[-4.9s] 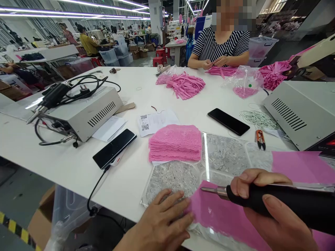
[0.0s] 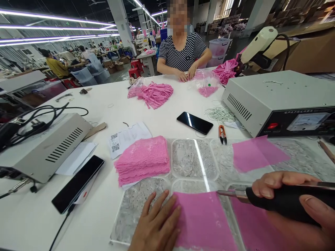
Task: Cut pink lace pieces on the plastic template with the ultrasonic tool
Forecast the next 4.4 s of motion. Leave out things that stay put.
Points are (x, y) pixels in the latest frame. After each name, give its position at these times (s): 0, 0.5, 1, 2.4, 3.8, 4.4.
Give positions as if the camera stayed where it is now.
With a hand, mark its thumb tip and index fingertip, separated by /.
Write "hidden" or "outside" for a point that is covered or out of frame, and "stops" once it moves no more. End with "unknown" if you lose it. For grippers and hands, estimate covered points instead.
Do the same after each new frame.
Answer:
black handheld ultrasonic tool: hidden (288, 200) (287, 201) (248, 198) (334, 223) outside
left hand: (176, 222)/(181, 209) (176, 222)/(182, 208) (177, 222)/(182, 209) (177, 226)/(180, 211) outside outside

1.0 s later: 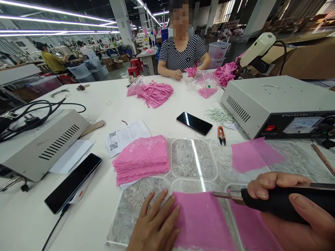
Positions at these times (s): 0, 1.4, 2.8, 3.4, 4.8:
black handheld ultrasonic tool: (287, 201) (251, 198) (333, 222) outside outside
left hand: (176, 222)/(181, 209) (176, 226)/(179, 211) outside outside outside/(255, 241)
right hand: (286, 191)/(283, 186) (238, 188)/(238, 187) (319, 211)/(305, 204) outside/(324, 218) outside

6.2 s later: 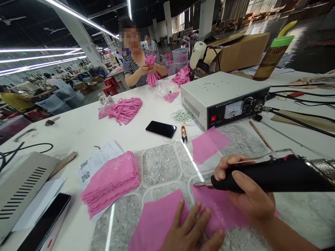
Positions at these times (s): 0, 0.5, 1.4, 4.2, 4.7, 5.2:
black handheld ultrasonic tool: (264, 177) outside outside hidden (269, 177) (257, 176)
left hand: (212, 239)/(220, 231) (219, 220)/(223, 207) (237, 211)/(240, 193) (207, 218)/(204, 200) (213, 227)/(206, 209) (213, 233)/(205, 213)
right hand: (234, 170)/(234, 166) outside (334, 176)/(334, 167) unknown

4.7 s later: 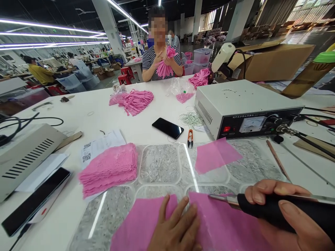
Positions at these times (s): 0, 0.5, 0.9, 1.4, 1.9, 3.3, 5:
black handheld ultrasonic tool: (283, 209) (270, 205) (255, 203) (261, 203) (275, 234) (262, 232) outside
left hand: (203, 242)/(198, 221) (202, 249)/(197, 225) (196, 239)/(198, 240) outside/(198, 244) outside outside (194, 230)/(200, 218)
right hand: (274, 199)/(280, 196) (265, 197)/(270, 196) (237, 190)/(241, 188) (238, 190)/(243, 187) (260, 220)/(264, 221) (259, 220)/(259, 222) outside

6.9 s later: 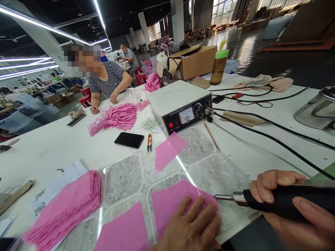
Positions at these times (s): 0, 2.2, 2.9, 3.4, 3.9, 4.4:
black handheld ultrasonic tool: (288, 201) (257, 182) hidden hidden (217, 182) (217, 182)
pink lace piece: (178, 202) (178, 202) (185, 202) (167, 202) (133, 238) (123, 248)
left hand: (224, 243)/(221, 218) (191, 220)/(187, 195) (226, 234)/(205, 221) (194, 197)/(193, 197) (99, 247)/outside outside
right hand: (294, 197)/(291, 185) (239, 176)/(240, 174) unknown

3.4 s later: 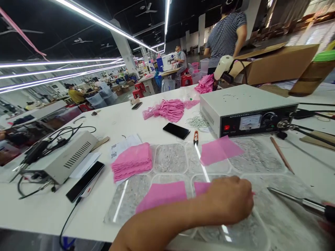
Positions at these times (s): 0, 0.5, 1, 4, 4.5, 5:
pink lace piece: (209, 190) (171, 202) (157, 204) (155, 196) stops
left hand: (247, 198)/(245, 197) (157, 190)/(155, 195) (149, 195)/(147, 200) (133, 214)/(131, 215) (127, 173)/(130, 167) (131, 167)/(134, 161)

